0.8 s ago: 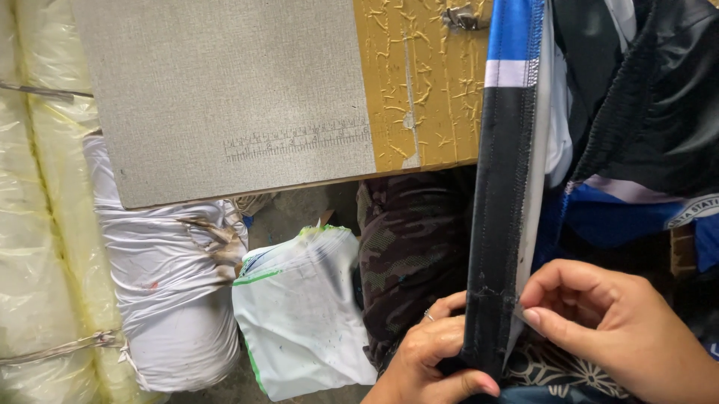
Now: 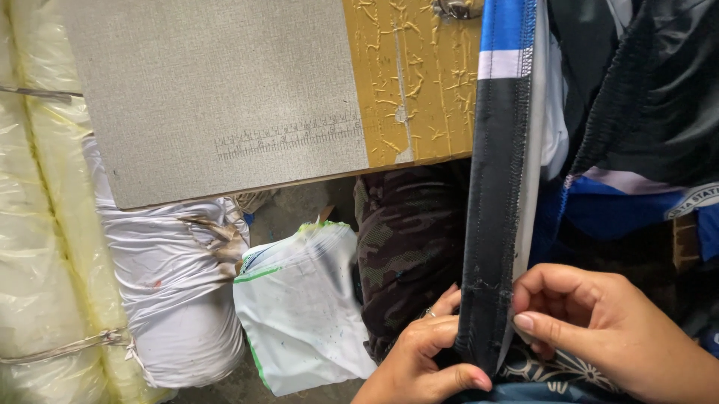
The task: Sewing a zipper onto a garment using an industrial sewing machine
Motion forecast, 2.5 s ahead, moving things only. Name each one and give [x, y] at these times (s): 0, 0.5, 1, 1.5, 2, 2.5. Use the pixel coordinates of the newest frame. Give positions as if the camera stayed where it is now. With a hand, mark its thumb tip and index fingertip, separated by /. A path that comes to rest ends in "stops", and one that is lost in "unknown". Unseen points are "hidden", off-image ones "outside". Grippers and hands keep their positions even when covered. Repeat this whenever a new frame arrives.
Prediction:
black and blue garment: [579, 151] [576, 153] [578, 152] [577, 152] [578, 146] [613, 56]
small metal blade: [518, 327] [515, 314] [517, 314] [516, 307] [518, 279] [563, 170]
left hand: [491, 382]/[489, 359] [493, 383]/[491, 360] [493, 382]/[492, 354] [492, 380]/[485, 361] [484, 359]/[492, 346] [509, 167]/[451, 137]
right hand: [515, 319]/[516, 323] [518, 316]/[522, 321] [517, 314]/[520, 323] [511, 304]/[490, 311] [516, 270]/[515, 280] [578, 170]/[556, 156]

